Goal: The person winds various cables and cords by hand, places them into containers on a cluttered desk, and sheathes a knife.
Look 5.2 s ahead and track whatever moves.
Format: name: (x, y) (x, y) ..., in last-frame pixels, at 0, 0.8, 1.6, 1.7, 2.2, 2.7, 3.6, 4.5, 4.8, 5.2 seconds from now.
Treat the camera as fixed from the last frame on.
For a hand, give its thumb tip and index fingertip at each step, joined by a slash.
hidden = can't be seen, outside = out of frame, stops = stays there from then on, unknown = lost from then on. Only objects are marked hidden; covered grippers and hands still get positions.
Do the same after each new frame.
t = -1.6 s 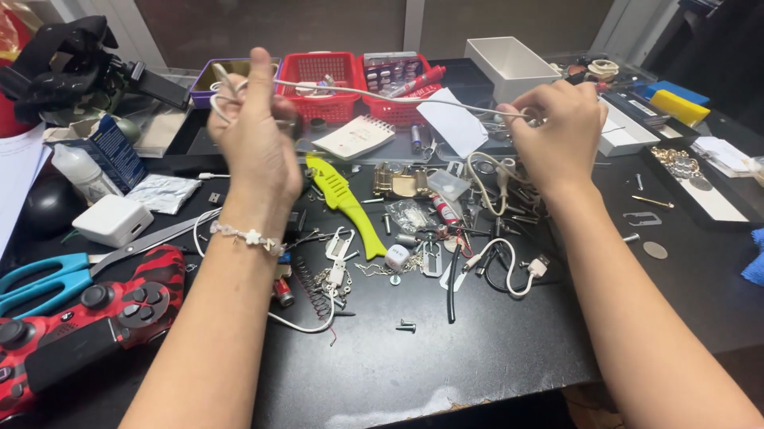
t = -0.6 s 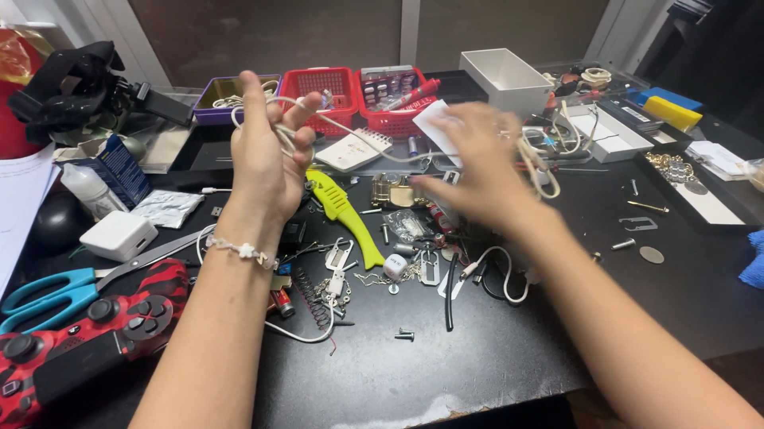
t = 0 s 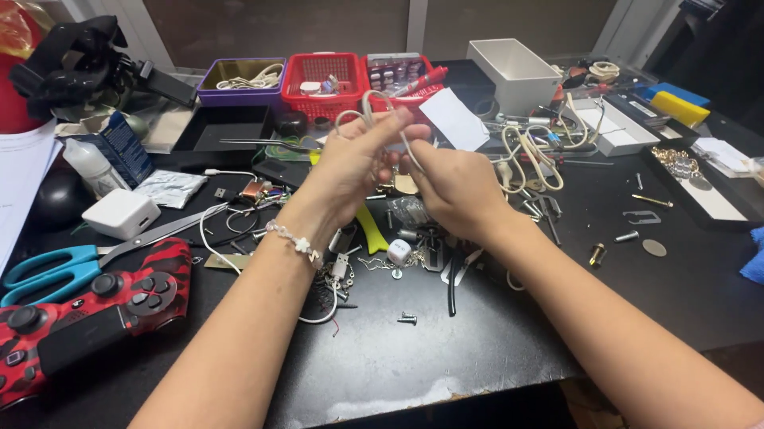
white USB cable with blue plug: (380, 117) (359, 115) (412, 160) (405, 155) (274, 87) (302, 107) (375, 125) (415, 169) (416, 166) (372, 153)
left hand: (411, 109)/(408, 117) (374, 87)/(394, 103) (460, 187)/(431, 184) (448, 172)/(417, 181) (239, 41)/(247, 98) (291, 80)/(280, 119) (364, 84)/(387, 120) (448, 175)/(412, 200) (469, 195)/(410, 203) (396, 112)/(378, 144)
right hand: (410, 163)/(419, 170) (409, 175)/(391, 170) (419, 170)/(445, 154) (419, 171)/(437, 150) (525, 130)/(524, 131) (473, 107)/(469, 101) (399, 143)/(389, 138) (422, 130)/(397, 127) (403, 159)/(391, 129) (408, 149)/(394, 136)

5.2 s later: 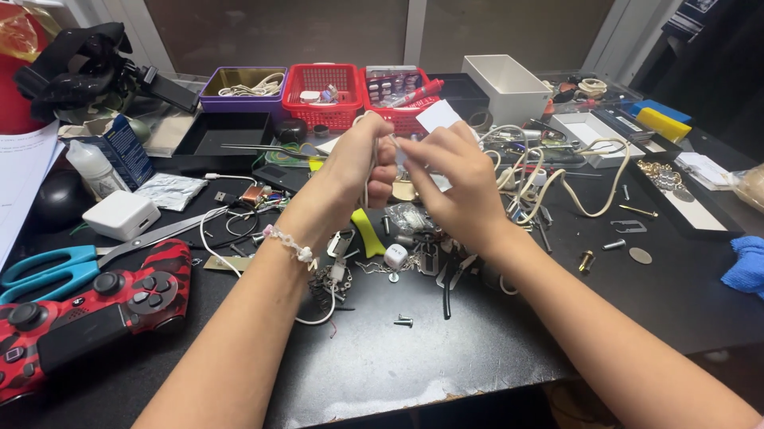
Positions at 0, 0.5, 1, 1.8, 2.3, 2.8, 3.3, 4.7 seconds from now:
white USB cable with blue plug: (372, 161) (332, 138) (350, 168) (376, 170) (390, 173) (392, 164) (395, 175) (392, 164)
left hand: (396, 122)/(378, 153) (288, 80)/(318, 117) (332, 103)/(330, 133) (384, 121)/(417, 137) (430, 129)/(404, 190) (439, 136)/(392, 184) (418, 101)/(393, 169) (403, 100)/(387, 174)
right hand: (407, 158)/(394, 145) (391, 172)/(380, 152) (389, 167)/(375, 162) (384, 187)/(399, 165) (428, 140)/(419, 145) (415, 155)/(415, 132) (429, 147)/(412, 127) (422, 145)/(403, 171)

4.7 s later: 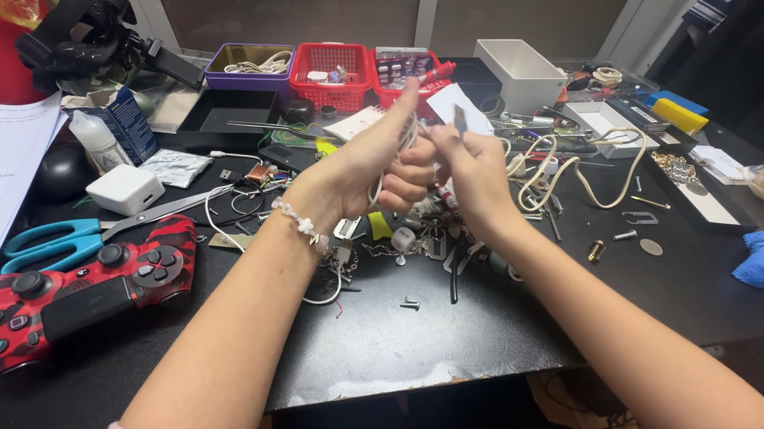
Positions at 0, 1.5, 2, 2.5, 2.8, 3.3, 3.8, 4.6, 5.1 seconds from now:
white USB cable with blue plug: (403, 145) (378, 150) (367, 146) (399, 128) (430, 178) (450, 156) (361, 91) (250, 106) (233, 109)
long silver twist tie: (266, 125) (266, 125) (266, 125) (266, 125) (266, 125) (266, 125) (266, 125) (303, 111) (311, 74)
left hand: (419, 77)/(399, 156) (335, 66)/(361, 130) (327, 73)/(356, 115) (358, 54)/(429, 135) (437, 91)/(428, 166) (478, 176)/(457, 177) (344, 121)/(352, 125) (267, 118)/(278, 127) (256, 132)/(258, 136)
right hand: (436, 127)/(414, 154) (418, 168)/(421, 166) (407, 147)/(403, 142) (440, 117)/(424, 121) (429, 140)/(420, 153) (442, 111)/(450, 131) (378, 58)/(373, 98) (316, 84)/(322, 85) (311, 45)/(310, 50)

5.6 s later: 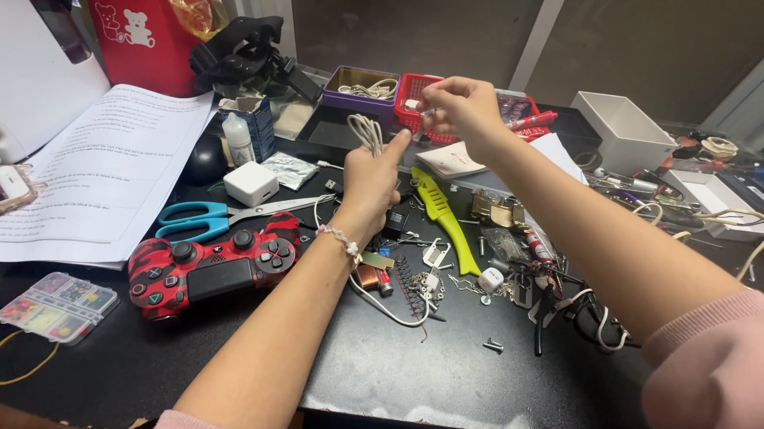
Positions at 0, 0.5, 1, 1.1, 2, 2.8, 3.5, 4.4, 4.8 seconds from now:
white USB cable with blue plug: (368, 136) (361, 131) (319, 128) (311, 127) (470, 160) (475, 146) (445, 136) (461, 194) (421, 145)
long silver twist tie: (420, 119) (404, 124) (402, 120) (397, 116) (446, 159) hidden hidden hidden hidden
left hand: (407, 130)/(394, 154) (399, 131)/(399, 144) (353, 126)/(356, 135) (346, 127)/(350, 137) (452, 182)/(456, 193) (479, 171)/(474, 160) (444, 142)/(437, 161) (480, 195)/(489, 176) (419, 148)/(417, 157)
right hand: (423, 92)/(424, 97) (409, 116)/(406, 112) (469, 99)/(467, 94) (508, 92)/(508, 84) (447, 173)/(442, 153) (497, 154)/(491, 134) (538, 153)/(522, 142) (493, 113)/(461, 175) (486, 142)/(474, 162)

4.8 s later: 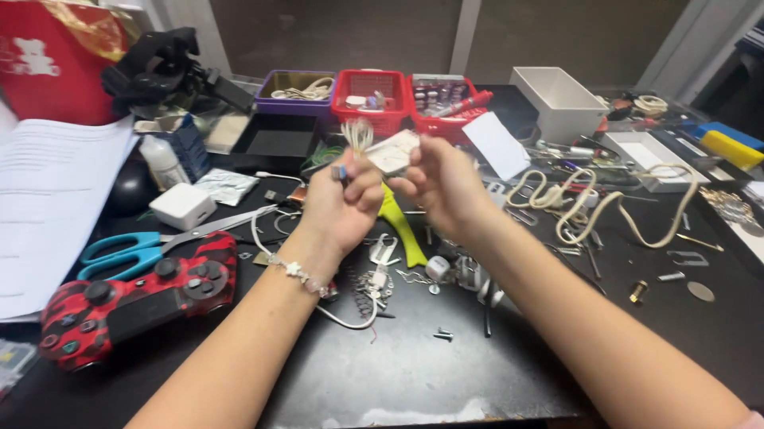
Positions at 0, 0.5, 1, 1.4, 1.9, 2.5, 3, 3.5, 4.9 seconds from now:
white USB cable with blue plug: (356, 145) (416, 136) (398, 144) (366, 75) (316, 92) (307, 94) stops
cream-colored cable: (603, 203) (603, 203) (603, 203) (603, 203) (603, 203) (603, 203) (603, 203) (603, 203) (633, 209)
left hand: (355, 148)/(352, 158) (396, 141)/(417, 139) (386, 161)/(378, 139) (351, 157)/(343, 132) (318, 154)/(322, 140) (310, 155)/(312, 140) (316, 172)/(323, 166) (338, 193)/(339, 187) (452, 277)/(441, 256)
right hand: (421, 135)/(412, 156) (481, 106)/(396, 121) (384, 144)/(391, 139) (362, 74)/(360, 90) (329, 96)/(316, 87) (302, 115)/(305, 90) (327, 104)/(326, 70) (437, 205)/(426, 198) (530, 183)/(515, 165)

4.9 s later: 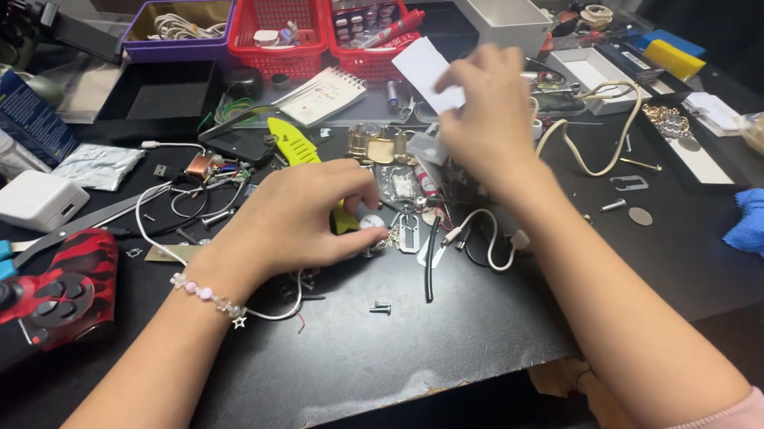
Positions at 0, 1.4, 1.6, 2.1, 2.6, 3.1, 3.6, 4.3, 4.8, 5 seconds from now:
cream-colored cable: (567, 129) (545, 81) (537, 62) outside (540, 21) outside outside (405, 93) (275, 67) (310, 97)
left hand: (379, 236)/(362, 215) (524, 90)/(514, 82) (551, 72)/(535, 59) outside (549, 67)/(539, 37) outside outside (444, 123)/(423, 125) (298, 43)/(297, 48) (372, 82)/(347, 56)
right hand: (459, 112)/(441, 93) (559, 4)/outside (552, 1)/outside outside/(522, 20) (555, 0)/outside (604, 5)/outside (440, 63)/outside (427, 68)/(425, 50) (373, 129)/(375, 103) (387, 123)/(383, 98)

